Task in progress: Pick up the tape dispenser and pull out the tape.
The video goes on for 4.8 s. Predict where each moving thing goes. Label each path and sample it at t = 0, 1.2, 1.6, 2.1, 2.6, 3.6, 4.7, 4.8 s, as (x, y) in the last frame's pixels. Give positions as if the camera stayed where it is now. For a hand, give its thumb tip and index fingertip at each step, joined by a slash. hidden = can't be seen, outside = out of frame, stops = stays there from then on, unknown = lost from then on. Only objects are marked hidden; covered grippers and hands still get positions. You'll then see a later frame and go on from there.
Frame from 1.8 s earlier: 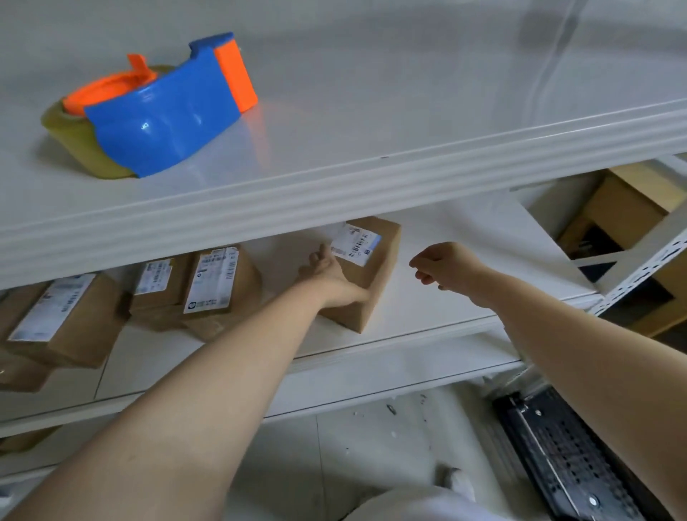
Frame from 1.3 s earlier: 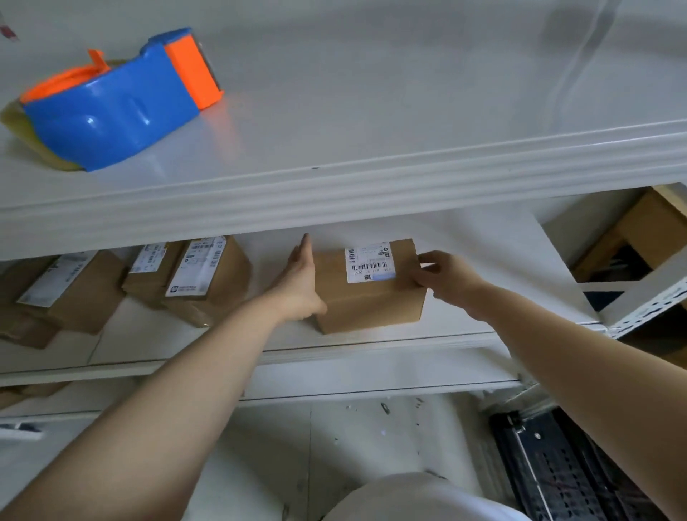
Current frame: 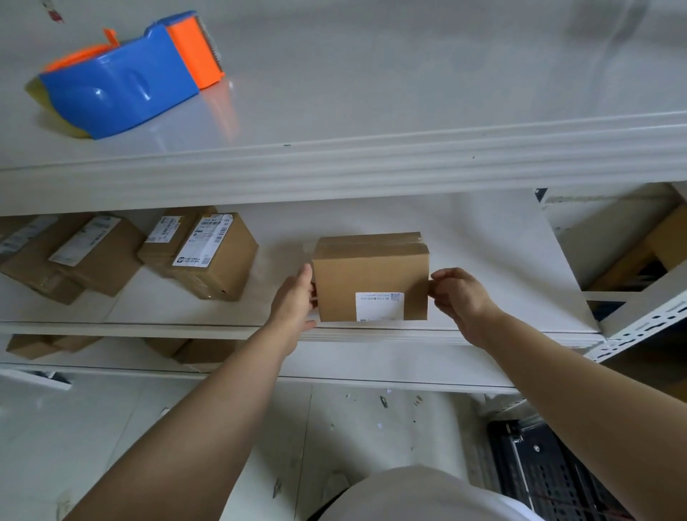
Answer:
small cardboard box with white label and a hole: (371, 278) (384, 265) (370, 260) (365, 272) (366, 272) (366, 273) (360, 274) (366, 284)
left hand: (310, 266)/(319, 285) (340, 247)/(320, 241) (343, 248)/(332, 239) (336, 247)/(326, 234) (336, 245)/(328, 231) (321, 285)/(311, 251) (311, 286)/(316, 287) (329, 297)/(313, 275)
right hand: (437, 290)/(430, 281) (430, 292)/(425, 276) (410, 291)/(409, 262) (401, 257)/(388, 238) (391, 249)/(393, 247) (443, 303)/(435, 267) (396, 240)/(400, 232) (392, 236)/(395, 231)

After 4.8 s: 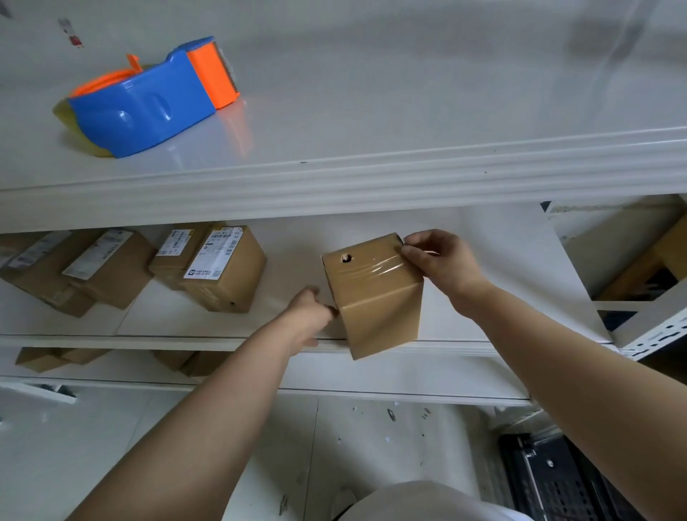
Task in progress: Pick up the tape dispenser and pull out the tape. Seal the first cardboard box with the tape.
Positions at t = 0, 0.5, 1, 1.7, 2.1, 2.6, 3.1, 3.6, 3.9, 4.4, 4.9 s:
small cardboard box with white label and a hole: (376, 295) (382, 283) (373, 299) (369, 291) stops
blue and orange tape dispenser: (149, 103) (149, 103) (149, 103) (181, 91) (105, 98) (249, 444) (272, 423) (266, 365) (277, 347) (277, 298) (274, 295)
left hand: (339, 309)/(322, 287) (376, 312)/(346, 293) (322, 298)/(314, 276) (158, 122)/(125, 84) (51, 149)/(52, 118) outside/(227, 446) (220, 480)/(236, 427) (225, 411)/(233, 362) (230, 371)/(242, 337) (238, 323)/(245, 288) (241, 324)/(242, 292)
right hand: (402, 248)/(405, 243) (380, 237)/(375, 226) (349, 250)/(313, 251) (269, 218)/(212, 204) (281, 255)/(236, 241) (317, 455)/(294, 426) (347, 464)/(349, 352) (327, 363)/(327, 364) (340, 357)/(335, 363) (381, 323)/(379, 326) (378, 305)/(378, 309)

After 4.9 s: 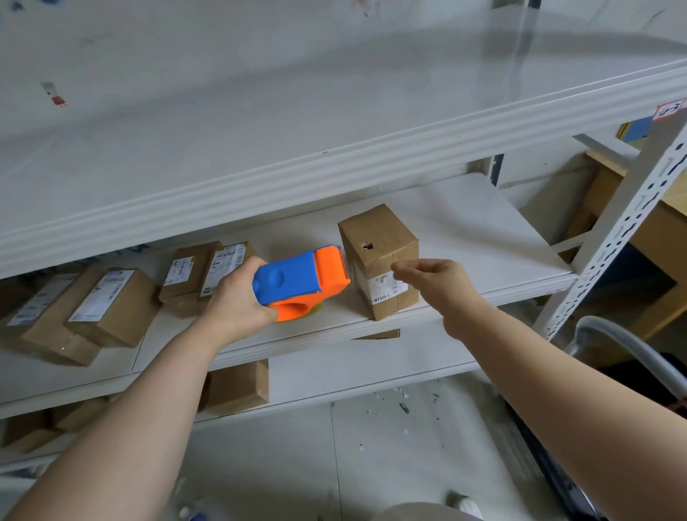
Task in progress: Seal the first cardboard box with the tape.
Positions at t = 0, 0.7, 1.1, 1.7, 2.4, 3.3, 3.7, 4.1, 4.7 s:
small cardboard box with white label and a hole: (380, 259) (378, 261) (367, 260) (368, 268) stops
blue and orange tape dispenser: (299, 283) (290, 293) (282, 300) (305, 290) (314, 250) (317, 230) (306, 245) (311, 261) (316, 275)
left hand: (278, 310)/(275, 281) (266, 315)/(261, 284) (254, 324)/(253, 294) (274, 318)/(280, 288) (282, 276)/(286, 238) (278, 230)/(273, 208) (273, 249)/(279, 223) (287, 279)/(288, 228) (282, 300)/(292, 242)
right hand: (394, 265)/(393, 270) (372, 258)/(422, 223) (376, 270)/(384, 200) (411, 287)/(401, 287) (406, 241)/(402, 227) (402, 238)/(414, 224) (395, 240)/(402, 226) (410, 241)/(413, 216) (411, 258)/(407, 234)

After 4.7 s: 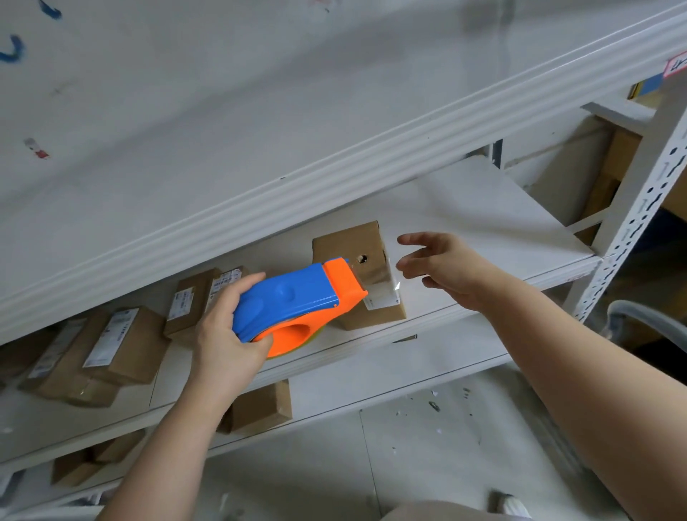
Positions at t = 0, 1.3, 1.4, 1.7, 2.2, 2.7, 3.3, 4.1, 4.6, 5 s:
small cardboard box with white label and a hole: (365, 271) (365, 271) (365, 271) (365, 271) (365, 271) (365, 271) (359, 301) stops
blue and orange tape dispenser: (298, 306) (308, 277) (311, 275) (320, 260) (329, 253) (332, 253) (312, 277) stops
left hand: (269, 335)/(266, 277) (268, 302)/(273, 248) (268, 298)/(275, 243) (269, 281)/(278, 227) (274, 276)/(289, 219) (279, 277)/(295, 221) (258, 304)/(274, 248) (256, 297)/(273, 246) stops
right hand: (403, 270)/(397, 243) (404, 253)/(398, 233) (402, 255)/(398, 236) (400, 253)/(398, 236) (391, 258)/(392, 245) (393, 273)/(398, 240) (373, 303)/(356, 230) (369, 251)/(360, 231) (381, 273)/(378, 259) (384, 298)/(391, 247)

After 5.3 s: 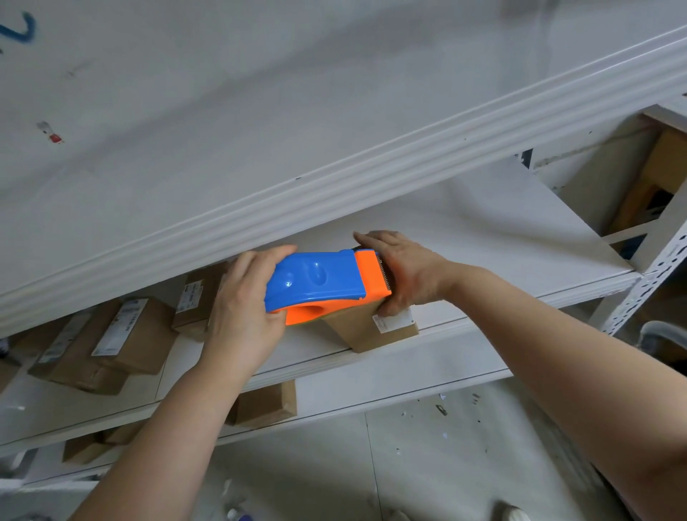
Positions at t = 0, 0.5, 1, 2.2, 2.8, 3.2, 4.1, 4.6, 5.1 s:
small cardboard box with white label and a hole: (372, 308) (370, 303) (365, 306) (371, 305) (385, 326) (383, 308) (378, 308) (381, 303) (395, 296)
blue and orange tape dispenser: (325, 285) (264, 302) (239, 320) (288, 333) (363, 302) (295, 308) (265, 323) (281, 322) (285, 325)
left hand: (267, 302)/(292, 246) (211, 313)/(224, 262) (194, 333)/(194, 288) (256, 353)/(247, 317) (317, 320)/(314, 269) (252, 318)/(248, 285) (233, 336)/(231, 311) (247, 337)/(243, 311) (247, 347)/(243, 313)
right hand: (378, 319)/(355, 232) (388, 324)/(361, 246) (385, 328)/(360, 251) (341, 330)/(315, 258) (417, 337)/(411, 255) (419, 326)/(403, 256) (419, 329)/(401, 258) (346, 344)/(359, 267) (345, 332)/(329, 266)

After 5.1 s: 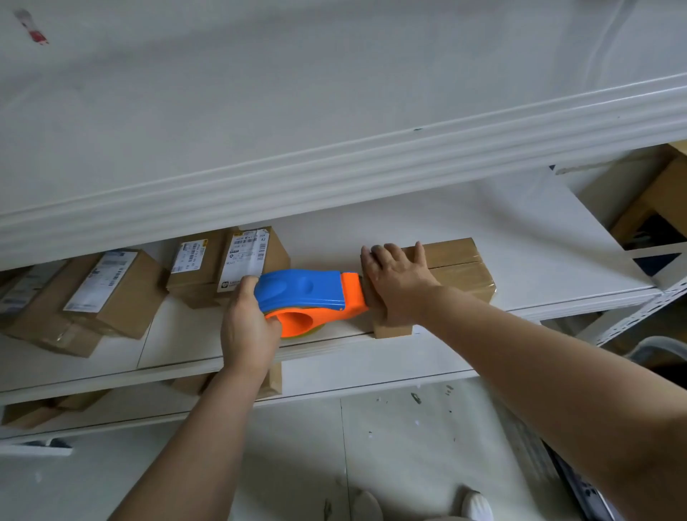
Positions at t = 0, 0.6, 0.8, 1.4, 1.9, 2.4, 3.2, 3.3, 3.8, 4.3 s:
small cardboard box with white label and a hole: (432, 284) (441, 290) (441, 295) (432, 287) (440, 280) (435, 277) (400, 288) stops
blue and orange tape dispenser: (309, 301) (402, 255) (399, 262) (287, 278) (332, 287) (330, 282) (326, 264) (276, 273) (268, 288) (290, 296)
left hand: (265, 320)/(264, 282) (345, 270)/(346, 237) (342, 277)/(340, 241) (243, 288)/(236, 251) (297, 301)/(288, 273) (294, 298)/(282, 272) (279, 264)/(271, 231) (231, 276)/(222, 244) (227, 299)/(221, 270) (243, 310)/(239, 278)
right hand: (375, 315)/(364, 243) (458, 318)/(456, 214) (453, 314)/(449, 202) (452, 316)/(443, 216) (452, 305)/(447, 201) (416, 302)/(386, 204) (426, 307)/(424, 224) (427, 307)/(424, 224) (429, 310)/(423, 228) (389, 327)/(389, 229)

